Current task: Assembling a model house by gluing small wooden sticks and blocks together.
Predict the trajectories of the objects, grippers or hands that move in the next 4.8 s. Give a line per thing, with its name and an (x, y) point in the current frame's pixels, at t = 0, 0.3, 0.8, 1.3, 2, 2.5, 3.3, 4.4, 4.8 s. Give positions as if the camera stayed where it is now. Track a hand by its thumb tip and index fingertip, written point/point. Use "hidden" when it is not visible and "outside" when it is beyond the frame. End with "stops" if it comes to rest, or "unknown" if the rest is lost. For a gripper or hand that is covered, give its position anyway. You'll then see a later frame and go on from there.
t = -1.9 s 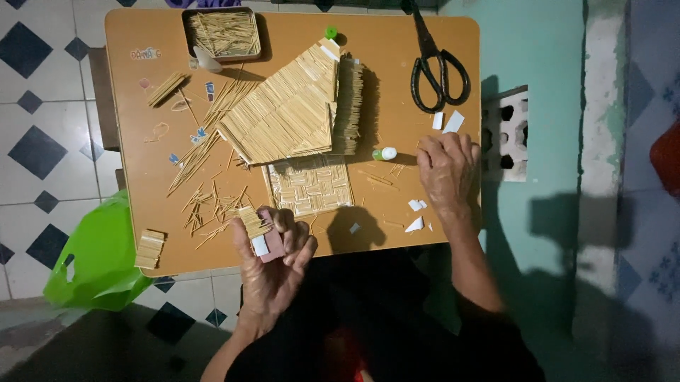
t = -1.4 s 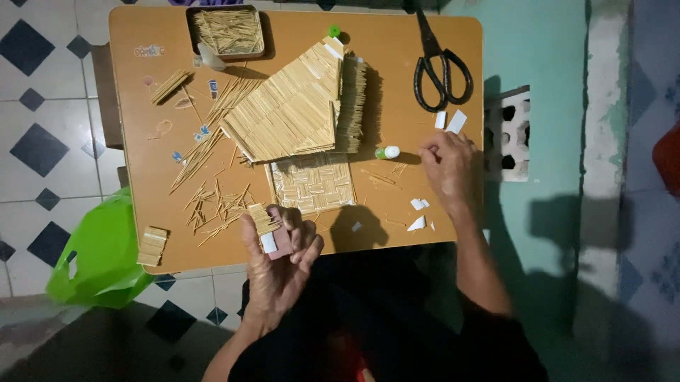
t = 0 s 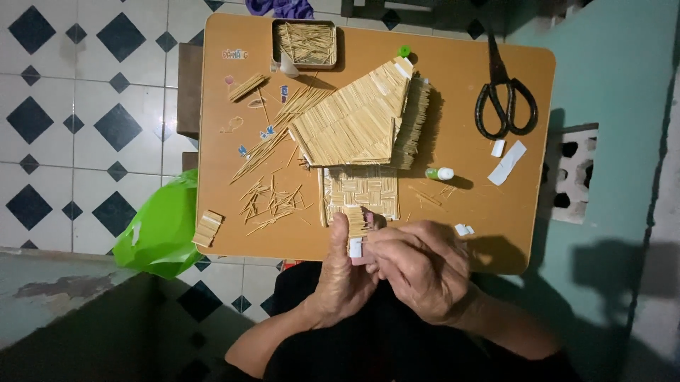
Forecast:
pink block with wooden stick panel and white strip: (359, 233) (360, 234) (362, 237) (363, 236) (368, 237) stops
left hand: (338, 216)/(373, 231) (340, 217)/(375, 220) (342, 217)/(379, 238) (344, 217)/(380, 243) (348, 220)/(386, 227) (351, 221)/(394, 223) (352, 222)/(390, 229) (352, 222)/(391, 231) (353, 224)/(395, 239)
right hand: (373, 243)/(382, 243) (369, 251)/(371, 245) (373, 252)/(374, 249) (377, 250)/(377, 246) (379, 254)/(382, 250) (375, 253)/(374, 244) (376, 261)/(373, 248) (380, 254)/(376, 243) (382, 248)/(379, 242)

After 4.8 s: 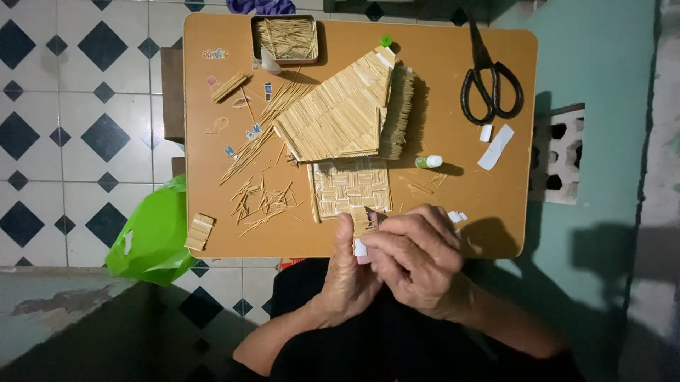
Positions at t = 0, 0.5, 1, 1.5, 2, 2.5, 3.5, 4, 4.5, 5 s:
pink block with wooden stick panel and white strip: (362, 233) (363, 234) (366, 236) (366, 236) (361, 238) (357, 239) (357, 238) (361, 238) (289, 231) (269, 229)
left hand: (342, 220)/(386, 233) (343, 218)/(384, 226) (344, 217)/(384, 245) (346, 215)/(387, 233) (343, 224)/(382, 243) (334, 224)/(385, 233) (338, 222)/(381, 233) (342, 222)/(388, 226) (261, 218)/(295, 216) (233, 216)/(283, 222)
right hand: (370, 242)/(367, 236) (365, 232)/(370, 229) (367, 235)/(377, 218) (372, 234)/(387, 207) (361, 246)/(358, 232) (359, 294)/(355, 231) (359, 286)/(356, 236) (361, 283)/(356, 236) (503, 198)/(514, 186) (445, 179)/(435, 169)

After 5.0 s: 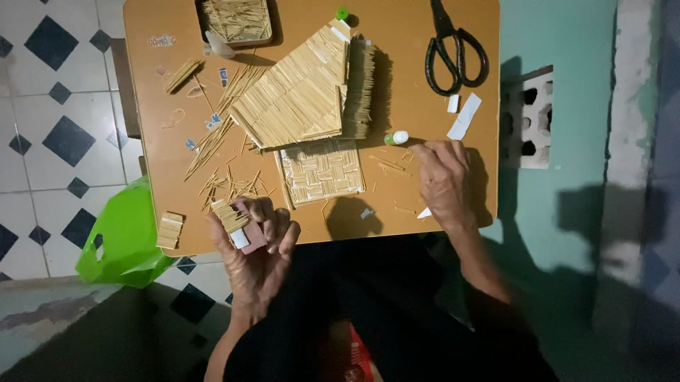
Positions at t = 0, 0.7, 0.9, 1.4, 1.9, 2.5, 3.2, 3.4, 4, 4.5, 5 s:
pink block with wooden stick panel and white strip: (239, 226) (211, 229) (199, 232) (152, 241) (137, 253) (143, 237) (149, 220) (146, 220) (126, 228) (134, 229) (127, 234)
left hand: (199, 216)/(254, 218) (171, 225)/(226, 221) (159, 229)/(215, 223) (109, 242)/(167, 230) (93, 259)/(154, 241) (99, 236)/(157, 223) (99, 218)/(160, 205) (98, 219)/(160, 206) (76, 233)/(136, 215) (82, 233)/(146, 213) (77, 239)/(140, 219)
right hand: (422, 159)/(411, 149) (416, 156)/(415, 158) (419, 158)/(424, 158) (424, 166)/(434, 164) (253, 185)/(262, 184) (246, 179)/(243, 180) (260, 206)/(256, 199) (260, 202)/(255, 198) (248, 200)/(246, 199) (244, 194)/(247, 193) (277, 174)/(268, 176)

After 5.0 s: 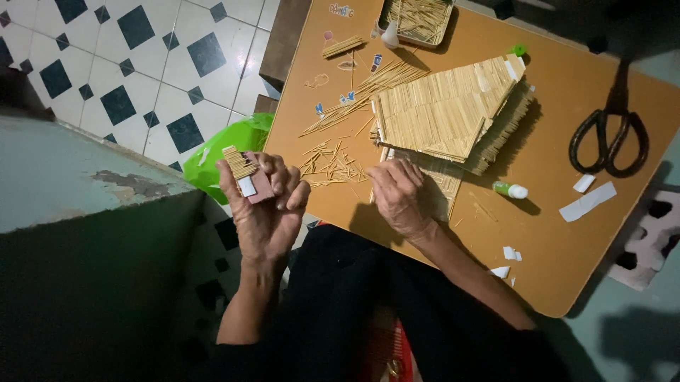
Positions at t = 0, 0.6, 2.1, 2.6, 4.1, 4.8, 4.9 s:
pink block with wooden stick panel and white strip: (248, 175) (241, 180) (268, 182) (336, 196) (383, 210) stops
short wooden stick: hidden hidden hidden (393, 202) (385, 216) stops
left hand: (213, 163)/(262, 167) (209, 171)/(254, 172) (237, 168)/(282, 175) (303, 168)/(352, 194) (364, 188)/(402, 200) (367, 188)/(408, 202) (367, 188)/(407, 204)
right hand: (373, 172)/(365, 171) (379, 174)/(367, 173) (360, 176)/(360, 178) (404, 200)/(400, 194) (403, 221)/(402, 219) (406, 222)/(408, 218) (405, 222)/(408, 220)

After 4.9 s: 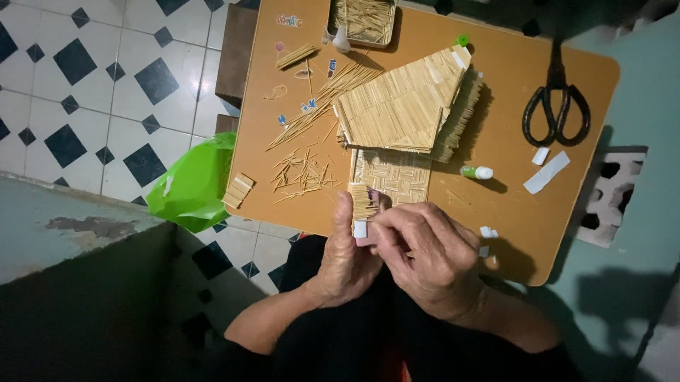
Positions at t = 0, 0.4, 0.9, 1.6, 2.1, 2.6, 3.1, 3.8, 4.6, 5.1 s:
left hand: (342, 195)/(382, 204) (344, 194)/(383, 203) (346, 194)/(386, 211) (342, 191)/(391, 203) (341, 193)/(387, 213) (345, 194)/(387, 212) (349, 196)/(390, 203) (347, 197)/(389, 209) (344, 196)/(398, 213) (348, 198)/(411, 224)
right hand: (383, 222)/(386, 220) (386, 220)/(386, 215) (380, 235)/(374, 229) (381, 232)/(369, 225) (380, 232)/(367, 231) (381, 232)/(371, 227) (381, 228)/(375, 223) (380, 231)/(367, 221) (383, 243)/(374, 221) (386, 237)/(381, 222)

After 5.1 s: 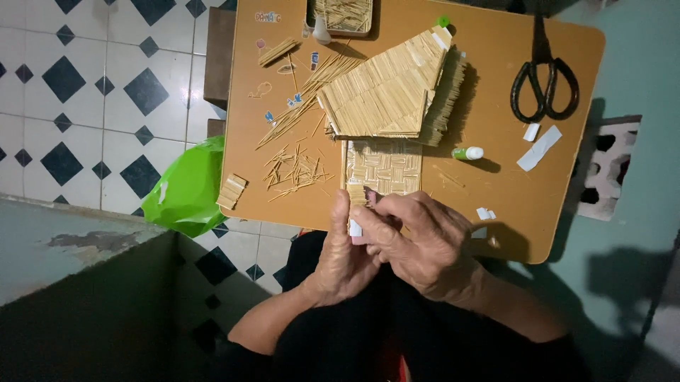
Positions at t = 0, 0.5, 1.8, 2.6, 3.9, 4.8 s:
pink block with wooden stick panel and white strip: (359, 214) (362, 217) (365, 216) (368, 220) (346, 203) (345, 186)
left hand: (332, 191)/(397, 213) (331, 188)/(384, 214) (339, 190)/(400, 213) (342, 190)/(392, 241) (315, 173)/(360, 202) (315, 160)/(358, 186)
right hand: (366, 227)/(361, 212) (365, 232)/(359, 204) (374, 244)/(367, 220) (368, 234)/(364, 219) (452, 166)/(487, 136) (460, 156)/(472, 142)

